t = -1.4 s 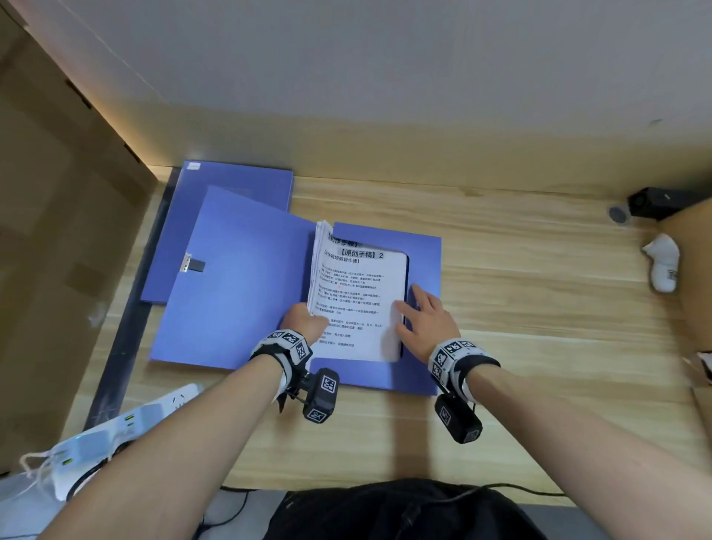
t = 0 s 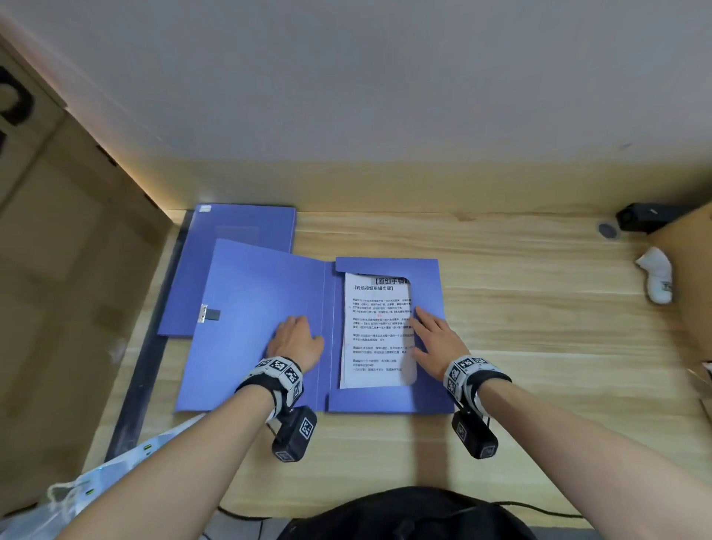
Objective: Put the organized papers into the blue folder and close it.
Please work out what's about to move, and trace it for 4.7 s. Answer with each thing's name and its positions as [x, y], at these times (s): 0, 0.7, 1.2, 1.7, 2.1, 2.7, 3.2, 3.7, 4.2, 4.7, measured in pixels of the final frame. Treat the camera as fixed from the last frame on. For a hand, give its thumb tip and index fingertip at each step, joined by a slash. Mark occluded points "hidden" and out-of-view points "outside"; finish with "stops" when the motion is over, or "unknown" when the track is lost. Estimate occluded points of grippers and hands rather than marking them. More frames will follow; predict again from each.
blue box folder: [325, 332] [321, 342] [391, 358] [409, 342] [400, 335] [377, 320] [278, 271] [234, 256] [225, 262] [226, 262]
left hand: [315, 336]/[306, 328] [239, 359]/[200, 349] [327, 353]/[345, 309] [418, 355]/[406, 330] [356, 362]/[337, 344] [337, 351]/[323, 330] [238, 310]/[226, 290] [189, 288]/[184, 271] [178, 285]/[167, 271] [179, 285]/[167, 269]
right hand: [413, 347]/[411, 315] [417, 381]/[415, 346] [425, 382]/[418, 357] [456, 345]/[447, 355] [448, 360]/[456, 369] [426, 356]/[428, 346] [347, 272]/[352, 279] [288, 258]/[295, 275] [276, 261]/[286, 276] [280, 260]/[291, 276]

